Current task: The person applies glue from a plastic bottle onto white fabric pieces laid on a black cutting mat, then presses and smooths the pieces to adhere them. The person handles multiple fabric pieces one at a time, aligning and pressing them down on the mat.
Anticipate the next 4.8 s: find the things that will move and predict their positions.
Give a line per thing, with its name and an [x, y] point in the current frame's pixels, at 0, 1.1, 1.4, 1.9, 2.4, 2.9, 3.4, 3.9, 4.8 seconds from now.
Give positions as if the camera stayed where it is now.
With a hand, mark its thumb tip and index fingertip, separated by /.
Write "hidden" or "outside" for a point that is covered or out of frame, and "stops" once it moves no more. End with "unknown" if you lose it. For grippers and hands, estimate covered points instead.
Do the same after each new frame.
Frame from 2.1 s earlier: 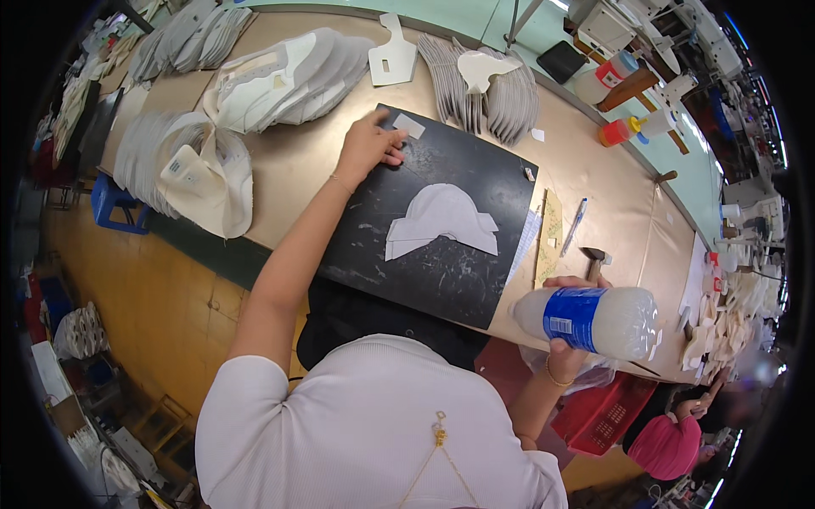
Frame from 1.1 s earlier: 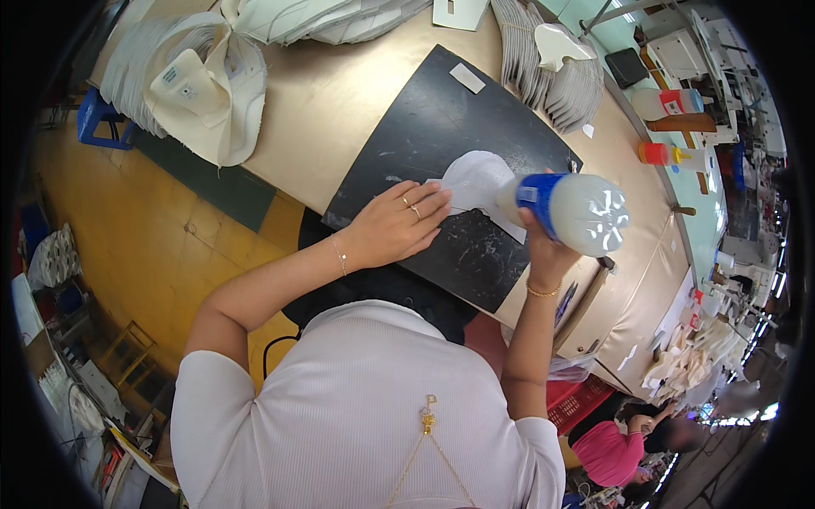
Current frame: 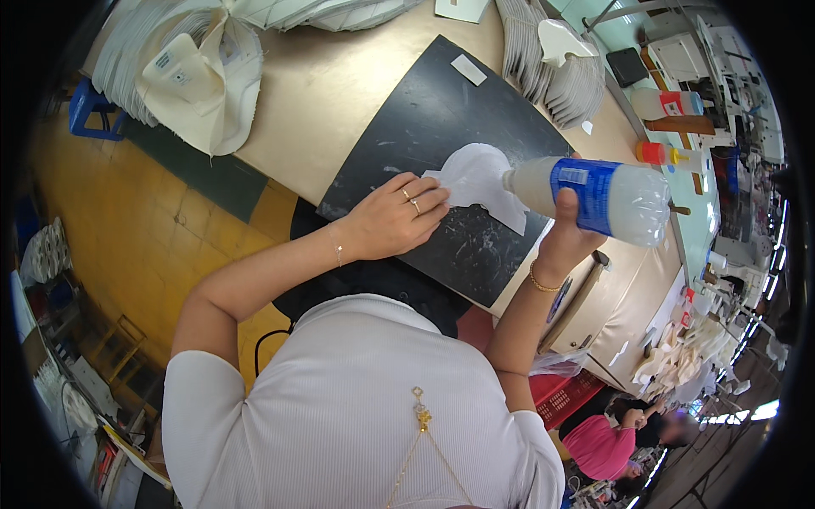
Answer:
plastic glue bottle with blue label: [592, 196] [553, 167] [527, 196] [563, 199] [509, 233] [493, 229] [499, 172] [533, 242] [574, 181]
left hand: [430, 224]/[443, 206] [427, 212]/[433, 203] [420, 214]/[426, 202] [404, 237]/[411, 222] [398, 228]/[407, 211] [365, 195]/[360, 164] [344, 174]/[339, 148] [419, 211]/[428, 179] unknown
right hand: [559, 181]/[601, 164] [504, 165]/[546, 150] [479, 198]/[535, 163] [565, 210]/[564, 166] [459, 240]/[523, 189] [438, 241]/[505, 183] [458, 187]/[500, 149] [471, 246]/[538, 193] [521, 178]/[568, 162]

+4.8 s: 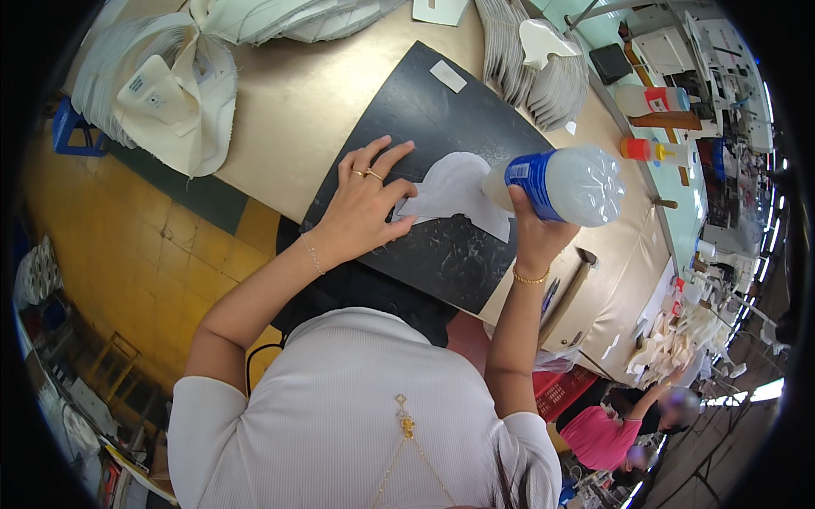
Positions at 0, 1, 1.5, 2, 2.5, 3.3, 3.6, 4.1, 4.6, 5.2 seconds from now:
plastic glue bottle with blue label: [558, 186] [525, 193] [541, 220] [538, 224] [546, 239] [549, 192] [545, 205] [527, 195] [567, 221] [587, 243]
white curved fabric piece: [456, 185] [456, 185] [456, 185] [460, 177] [457, 181] [450, 180] [456, 182] [446, 178] [454, 181] [474, 107]
right hand: [503, 185]/[551, 166] [464, 200]/[503, 179] [479, 219]/[523, 195] [498, 224]/[539, 207] [487, 231]/[526, 207] [484, 189]/[524, 174] [491, 208]/[527, 192] [466, 203]/[507, 183] [519, 213]/[559, 202] [560, 230]/[608, 214]

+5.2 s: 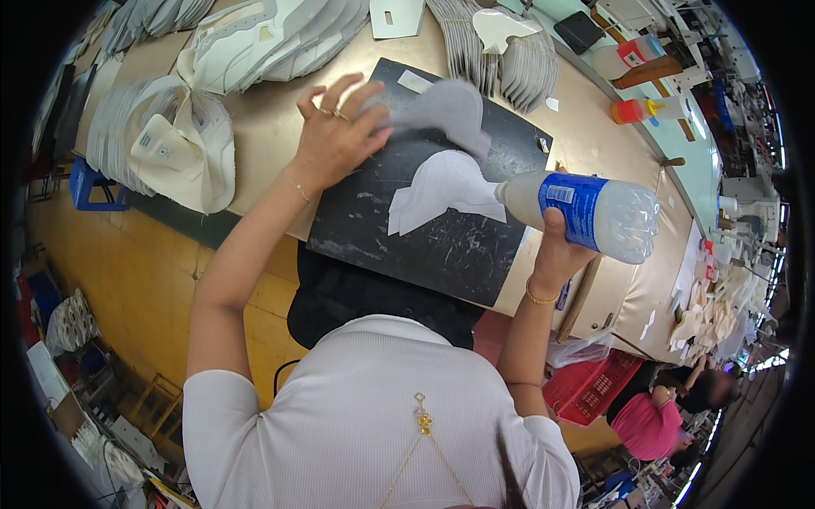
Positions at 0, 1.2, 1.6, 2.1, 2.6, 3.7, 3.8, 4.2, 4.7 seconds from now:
plastic glue bottle with blue label: [581, 211] [522, 147] [513, 131] [527, 137] [554, 184] [558, 169] [527, 156] [524, 176] [534, 204]
white curved fabric piece: [446, 106] [386, 98] stops
left hand: [382, 129]/[379, 116] [400, 251]/[406, 225] [403, 251]/[411, 227] [406, 250]/[414, 225] stops
right hand: [546, 202]/[599, 179] [463, 164]/[501, 139] [459, 147]/[489, 129] [480, 154]/[514, 135] [508, 186]/[543, 169] [506, 172]/[535, 160] [466, 169]/[499, 148] [466, 187]/[501, 164] [473, 210]/[519, 183]

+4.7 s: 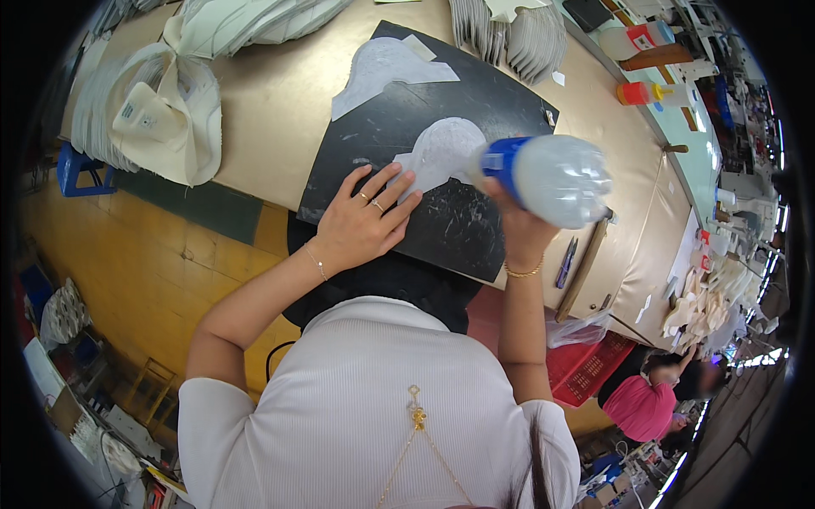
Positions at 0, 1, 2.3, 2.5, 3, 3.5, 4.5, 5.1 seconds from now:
plastic glue bottle with blue label: [541, 177] [579, 165] [454, 195] [435, 188] [494, 207] [454, 193] [506, 168] [583, 217]
left hand: [399, 218]/[417, 195] [399, 220]/[409, 197] [354, 217]/[358, 194] [344, 199]/[342, 169] [362, 206]/[368, 181] [339, 185]/[363, 165] [351, 227]/[338, 185] [421, 150]/[415, 120]
right hand: [477, 180]/[526, 154] [538, 162]/[569, 153] [386, 221]/[411, 158] [368, 220]/[393, 155] [433, 229]/[495, 161] [414, 222]/[460, 152] [462, 182]/[502, 132] [607, 237]/[585, 181]

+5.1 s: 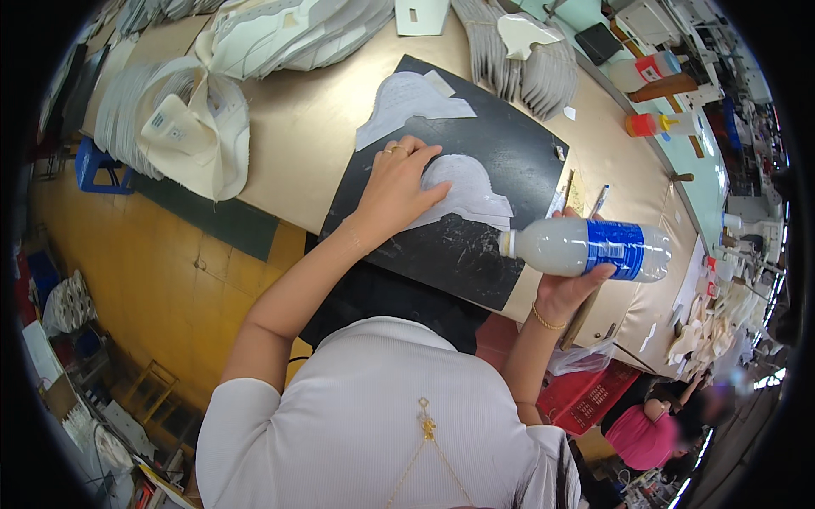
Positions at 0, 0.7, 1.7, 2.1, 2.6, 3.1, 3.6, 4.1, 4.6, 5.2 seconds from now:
plastic glue bottle with blue label: [588, 249] [586, 266] [578, 206] [555, 194] [574, 239] [587, 260] [610, 273] [579, 220] [573, 209] [560, 180]
white curved fabric piece: [461, 186] [502, 201] [525, 113] [572, 80] [554, 80] stops
white curved fabric piece: hidden hidden hidden [513, 122] [513, 122] [531, 141] [467, 196] [449, 189] stops
left hand: [439, 182]/[434, 152] [472, 178]/[475, 167] [519, 84]/[527, 83] [566, 48]/[571, 39] [518, 87]/[509, 76] [508, 129]/[508, 113] [434, 222]/[423, 197] [432, 237]/[442, 196] [423, 224]/[433, 204] [417, 244]/[429, 222]
right hand: [609, 269]/[592, 214] [613, 283]/[592, 239] [613, 210]/[571, 176] [590, 187]/[555, 163] [605, 242]/[561, 212] [622, 269]/[588, 232] [628, 294]/[610, 242] [554, 222]/[595, 189] [537, 206]/[577, 180] [491, 186]/[528, 165]

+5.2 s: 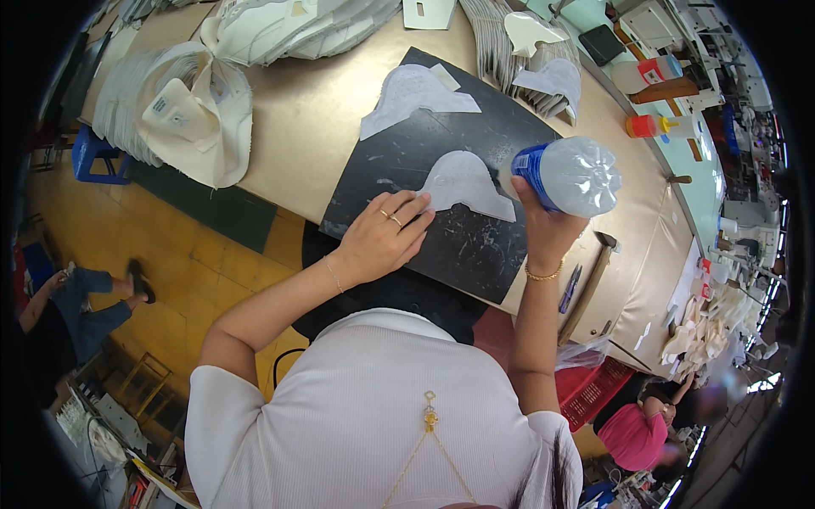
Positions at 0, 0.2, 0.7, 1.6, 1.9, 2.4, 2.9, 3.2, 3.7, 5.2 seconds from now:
plastic glue bottle with blue label: [563, 176] [487, 162] [510, 145] [574, 216] [515, 170] [525, 208] [567, 227] [579, 229] [533, 167] [532, 254]
white curved fabric piece: [460, 178] [460, 178] [460, 178] [460, 178] [460, 178] [460, 178] [460, 178] [460, 178] [460, 178] [474, 199]
left hand: [418, 236]/[431, 214] [421, 235]/[431, 213] [423, 235]/[432, 214] [424, 237]/[442, 210] [423, 236]/[442, 210] [424, 236]/[442, 210] [423, 235]/[442, 211] [423, 235]/[442, 210] [434, 173]/[438, 162] [463, 176]/[453, 153]
right hand: [496, 180]/[532, 160] [439, 181]/[475, 158] [458, 158]/[492, 140] [525, 212]/[560, 196] [468, 187]/[504, 167] [471, 209]/[517, 182] [520, 216]/[568, 205] [535, 219]/[578, 211] [480, 181]/[514, 162] [487, 251]/[547, 211]

